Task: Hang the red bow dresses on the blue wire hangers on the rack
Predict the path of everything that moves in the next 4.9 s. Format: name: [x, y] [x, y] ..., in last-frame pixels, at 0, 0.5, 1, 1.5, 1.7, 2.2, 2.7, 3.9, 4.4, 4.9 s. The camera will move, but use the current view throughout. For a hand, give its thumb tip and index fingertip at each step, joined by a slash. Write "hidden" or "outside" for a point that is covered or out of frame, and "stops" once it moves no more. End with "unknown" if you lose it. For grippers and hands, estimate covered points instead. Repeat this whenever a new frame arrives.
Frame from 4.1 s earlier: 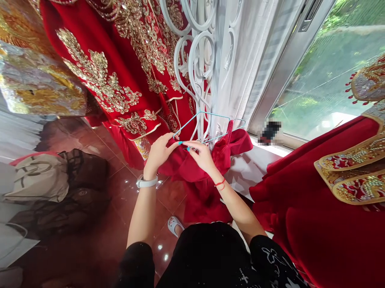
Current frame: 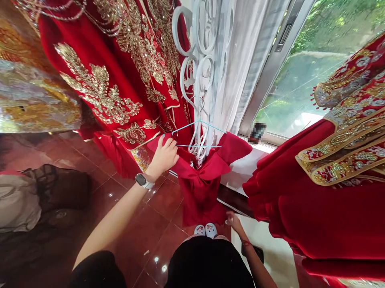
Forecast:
red bow dress: [201, 178] [202, 177] [203, 175] [204, 173] [205, 171] [204, 172] [203, 185] [201, 184] [207, 183] [209, 184]
blue wire hanger: [199, 134] [201, 133] [202, 132] [204, 132] [205, 133] [201, 133] [201, 133] [204, 135] [208, 134] [201, 134]
left hand: [178, 155]/[181, 154] [173, 144]/[168, 137] [165, 143]/[164, 141] [163, 142]/[160, 139] [157, 143]/[155, 136] [156, 143]/[159, 140] [157, 165]/[160, 165] [158, 158]/[155, 155] [179, 147]/[178, 145] [182, 182]/[181, 184]
right hand: [225, 216]/[224, 213] [229, 135]/[228, 128] [230, 132]/[230, 129] [234, 129]/[229, 129] [238, 127]/[230, 123] [245, 141]/[239, 142] [240, 156]/[239, 161] [228, 137]/[226, 134] [230, 131]/[227, 128] [176, 155]/[174, 154]

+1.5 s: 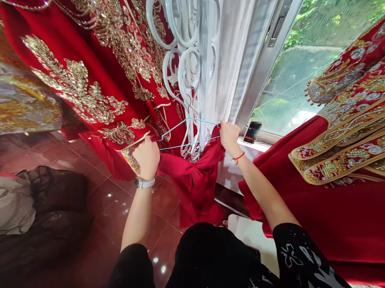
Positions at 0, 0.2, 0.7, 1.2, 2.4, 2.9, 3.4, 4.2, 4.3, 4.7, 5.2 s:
red bow dress: [196, 174] [197, 171] [196, 172] [196, 186] [192, 185] [199, 184] [200, 185] [196, 186] stops
left hand: [151, 143]/[148, 140] [145, 144]/[143, 137] [143, 144]/[147, 140] [147, 166]/[149, 166] [146, 159]/[144, 156] [168, 147]/[166, 145] [172, 183]/[171, 186] [167, 150]/[170, 132] [168, 150]/[171, 133] [163, 149]/[165, 135] [167, 157]/[164, 144]
right hand: [226, 127]/[221, 128] [230, 125]/[222, 122] [238, 139]/[233, 141] [233, 155]/[233, 161] [219, 136]/[217, 133] [221, 129]/[218, 127] [165, 156]/[164, 155] [169, 160]/[168, 160] [170, 160]/[169, 160] stops

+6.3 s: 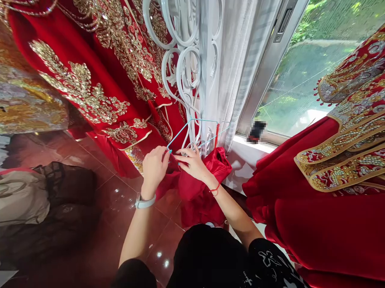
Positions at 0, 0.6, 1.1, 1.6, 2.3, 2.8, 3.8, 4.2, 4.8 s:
red bow dress: [200, 184] [202, 182] [203, 183] [204, 181] [201, 182] [194, 183] [200, 177] [200, 178] [204, 177]
left hand: [168, 152]/[169, 153] [167, 148]/[165, 152] [169, 148]/[165, 153] [169, 148]/[165, 153] [165, 166]/[148, 156] [156, 154]/[155, 148] [169, 143]/[166, 139] [168, 143]/[165, 140] [222, 135]/[223, 130]
right hand: [184, 160]/[177, 159] [241, 153]/[240, 156] [238, 129]/[237, 129] unknown

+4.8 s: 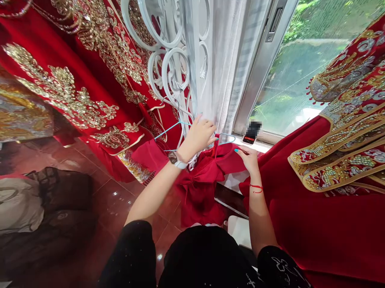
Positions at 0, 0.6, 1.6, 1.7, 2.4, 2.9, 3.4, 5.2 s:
red bow dress: [199, 181] [200, 174] [199, 179] [199, 180] [192, 185] [190, 184] [194, 179] [191, 193]
left hand: [215, 137]/[216, 132] [219, 135]/[215, 138] [216, 131]/[220, 131] [214, 136]/[217, 133] [213, 155]/[213, 153] [210, 154]/[207, 151] [188, 158]/[189, 153] [141, 176]/[143, 174]
right hand: [235, 150]/[232, 152] [239, 139]/[237, 140] [227, 126]/[223, 130] [226, 127]/[224, 131] [220, 133]/[219, 138] [212, 138]/[209, 135] [211, 140]/[211, 132] unknown

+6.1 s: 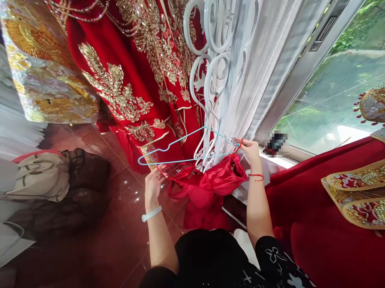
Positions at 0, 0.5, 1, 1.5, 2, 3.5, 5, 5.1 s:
blue wire hanger: [199, 145] [205, 142] [211, 139] [207, 138] [210, 138] stops
left hand: [160, 169]/[162, 169] [158, 162]/[157, 156] [185, 151]/[185, 150] [186, 184]/[188, 186] [162, 168]/[157, 166] [182, 149]/[183, 149] [182, 151]/[182, 152] [183, 151]/[184, 152]
right hand: [234, 144]/[234, 140] [236, 146]/[235, 145] [238, 139]/[238, 138] [182, 156]/[179, 156] [184, 158]/[183, 160] [251, 169]/[251, 174] [246, 145]/[241, 134] [238, 146]/[238, 136]

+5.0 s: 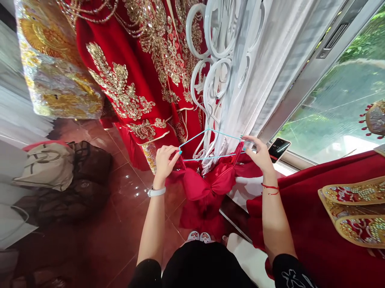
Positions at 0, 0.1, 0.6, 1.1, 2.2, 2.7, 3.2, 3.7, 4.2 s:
red bow dress: [208, 189] [206, 188] [202, 185] [198, 187] [208, 189] [210, 185] [207, 185] [207, 188] [202, 190]
left hand: [180, 151]/[181, 153] [181, 152]/[182, 153] [180, 160]/[173, 145] [171, 156]/[163, 138] [227, 158]/[230, 148] [237, 154]/[237, 152] [234, 152]/[238, 150] [231, 159]/[235, 154] [179, 152]/[170, 143]
right hand: [245, 150]/[240, 139] [236, 151]/[237, 140] [181, 154]/[180, 156] [180, 158]/[180, 161] [250, 164]/[248, 163] [259, 159]/[256, 158] [240, 148]/[235, 148] [245, 152]/[245, 148] [249, 167]/[259, 159]

